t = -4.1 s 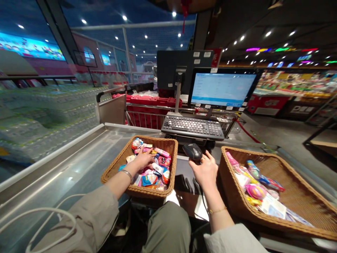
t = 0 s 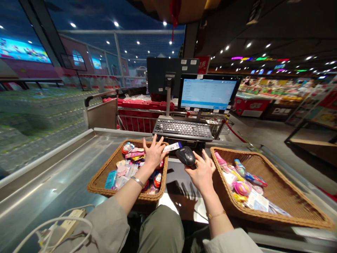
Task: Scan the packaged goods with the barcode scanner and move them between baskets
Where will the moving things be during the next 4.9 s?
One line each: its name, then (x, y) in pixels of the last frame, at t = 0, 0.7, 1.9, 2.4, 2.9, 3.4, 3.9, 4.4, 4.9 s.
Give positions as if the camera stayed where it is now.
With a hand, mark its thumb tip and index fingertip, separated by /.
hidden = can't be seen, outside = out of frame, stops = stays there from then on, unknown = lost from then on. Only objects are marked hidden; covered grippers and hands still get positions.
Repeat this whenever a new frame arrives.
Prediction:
black barcode scanner: (186, 156) (207, 156) (270, 168) (283, 173) (269, 167) (239, 159) (210, 155) (195, 153) (190, 153)
white and purple candy stick pack: (173, 147) (186, 144) (226, 161) (238, 175) stops
left hand: (167, 151)/(167, 147) (181, 148)/(181, 146) (219, 155)/(222, 153) (227, 158)/(239, 155) (221, 161)/(225, 150) (200, 157)/(204, 147) (168, 151)/(172, 145) (154, 156)/(158, 153) (152, 173)/(153, 167)
right hand: (187, 165)/(188, 164) (206, 163)/(207, 164) (263, 174)/(267, 178) (274, 177)/(277, 181) (263, 174)/(265, 177) (234, 165)/(237, 168) (208, 163)/(211, 160) (193, 160)/(196, 160) (188, 159)/(190, 159)

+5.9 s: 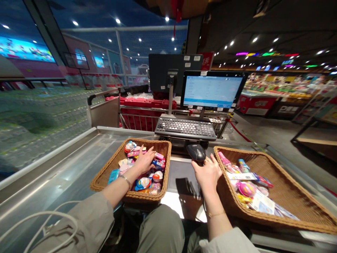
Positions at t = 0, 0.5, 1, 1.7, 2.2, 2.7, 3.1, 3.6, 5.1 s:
blue and red candy stick pack: (157, 166) (155, 162) (155, 156) (167, 144) (181, 143) (182, 145) stops
left hand: (154, 164)/(156, 158) (150, 165)/(151, 163) (151, 157)/(153, 155) (161, 145)/(163, 143) (175, 144)/(176, 142) stops

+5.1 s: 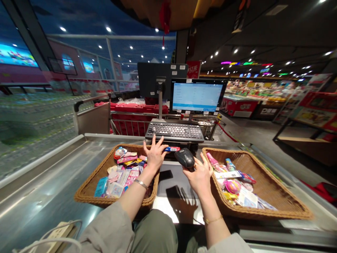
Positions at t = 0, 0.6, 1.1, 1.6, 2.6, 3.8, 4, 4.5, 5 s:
black barcode scanner: (185, 157) (198, 157) (218, 159) (248, 164) (271, 172) (221, 156) (203, 154) (169, 149) (159, 149)
blue and red candy stick pack: (172, 149) (181, 148) (194, 149) (215, 154) (235, 159) hidden hidden (222, 163) (222, 163)
left hand: (166, 150)/(168, 147) (175, 149)/(177, 146) (188, 150)/(190, 146) (207, 154)/(210, 151) (223, 160)/(233, 155) (194, 158)/(193, 149) (178, 155)/(177, 147) (140, 152)/(140, 147) (124, 152)/(123, 146)
right hand: (184, 167)/(185, 165) (196, 165)/(197, 162) (215, 167)/(216, 167) (242, 170)/(243, 173) (263, 176)/(266, 180) (217, 163)/(219, 166) (201, 161)/(203, 161) (168, 156)/(170, 157) (159, 155)/(160, 154)

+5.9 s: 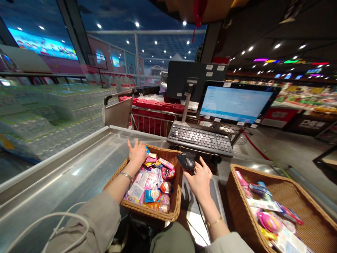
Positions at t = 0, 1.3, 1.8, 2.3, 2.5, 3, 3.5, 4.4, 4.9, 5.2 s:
black barcode scanner: (186, 162) (188, 162) (190, 164) (191, 166) (191, 165) (196, 164) (199, 165) (201, 166) (218, 169) (232, 172)
Kinder Joy egg: (146, 150) (157, 169) (162, 166) (169, 157) (174, 153) (184, 152) (188, 152) (191, 151) (202, 153) (212, 156)
left hand: (147, 153)/(147, 147) (156, 172)/(156, 166) (160, 169)/(162, 163) (165, 160)/(168, 153) (171, 157)/(174, 150) (179, 156)/(184, 147) (183, 156)/(188, 147) (186, 155)/(192, 146) (196, 156)/(202, 147) (207, 159)/(213, 150)
right hand: (186, 169)/(186, 166) (187, 172)/(188, 167) (189, 172)/(190, 168) (193, 173)/(192, 171) (193, 174)/(193, 171) (198, 174)/(198, 172) (201, 175)/(201, 172) (204, 175)/(203, 172) (220, 178)/(219, 176) (231, 181)/(231, 178)

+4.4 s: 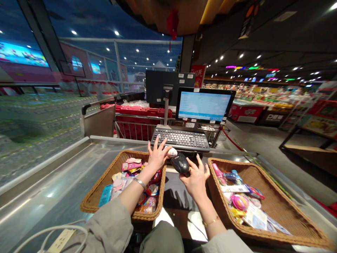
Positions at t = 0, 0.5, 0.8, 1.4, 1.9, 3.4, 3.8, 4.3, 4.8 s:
black barcode scanner: (180, 164) (194, 164) (205, 164) (238, 171) (274, 184) (221, 167) (196, 161) (182, 161) (178, 161)
Kinder Joy egg: (172, 152) (181, 152) (189, 153) (211, 159) (229, 169) (264, 207) stops
left hand: (168, 156)/(172, 147) (177, 155)/(181, 147) (186, 157)/(190, 148) (210, 163)/(213, 154) (227, 173)/(233, 163) (192, 169)/(191, 156) (168, 165)/(168, 155) (143, 161)/(144, 153) (135, 162)/(132, 161)
right hand: (182, 172)/(182, 169) (195, 172)/(195, 171) (204, 172)/(206, 171) (233, 176)/(236, 175) (265, 189)/(270, 191) (218, 173)/(219, 174) (193, 167)/(195, 166) (180, 168)/(182, 167) (177, 168)/(178, 168)

